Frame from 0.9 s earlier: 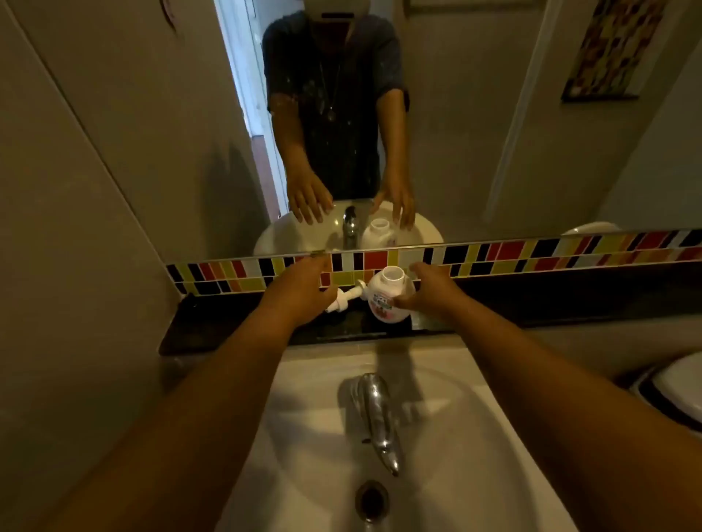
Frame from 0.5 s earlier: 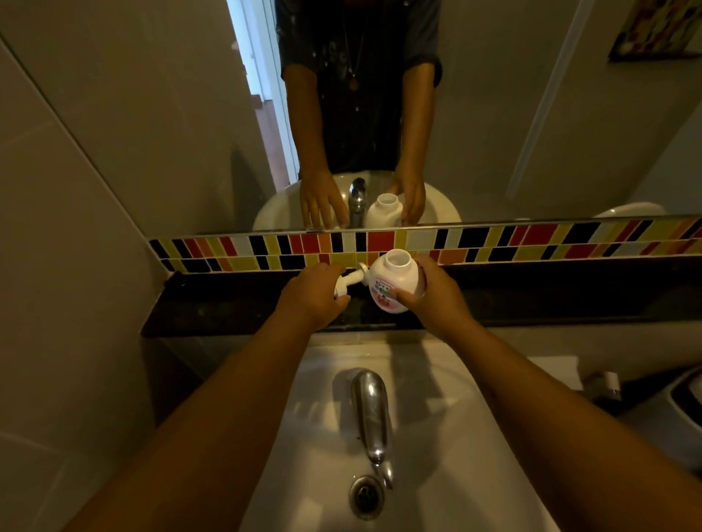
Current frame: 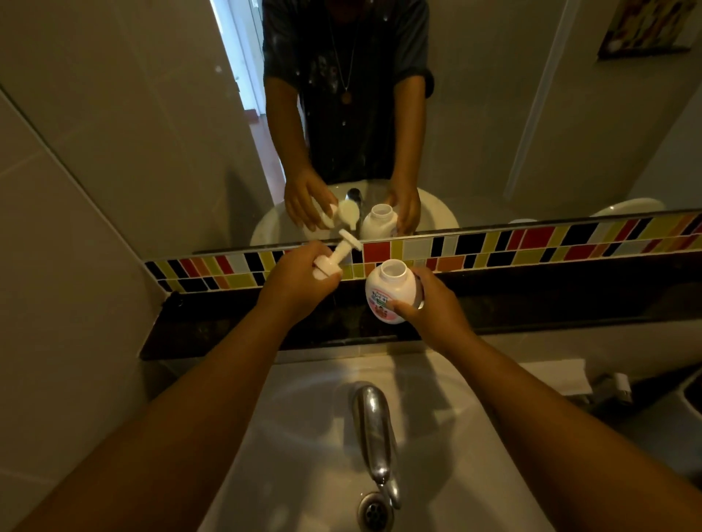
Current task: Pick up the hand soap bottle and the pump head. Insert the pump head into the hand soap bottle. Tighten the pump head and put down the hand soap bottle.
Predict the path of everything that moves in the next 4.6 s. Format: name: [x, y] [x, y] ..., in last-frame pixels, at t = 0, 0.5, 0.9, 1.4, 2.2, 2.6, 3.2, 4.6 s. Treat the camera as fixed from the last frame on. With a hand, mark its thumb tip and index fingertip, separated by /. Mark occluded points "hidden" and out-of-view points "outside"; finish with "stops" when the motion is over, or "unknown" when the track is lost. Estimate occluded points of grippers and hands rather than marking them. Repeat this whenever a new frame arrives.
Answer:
white pump head: [332, 259] [355, 197] [392, 229] [395, 245] [391, 252] stops
left hand: [344, 272]/[336, 259] [365, 208]/[347, 197] [401, 249]/[383, 235] [400, 268]/[389, 246] [400, 272]/[384, 243] [404, 278]/[390, 246] [397, 279]/[383, 248] [398, 273]/[384, 241]

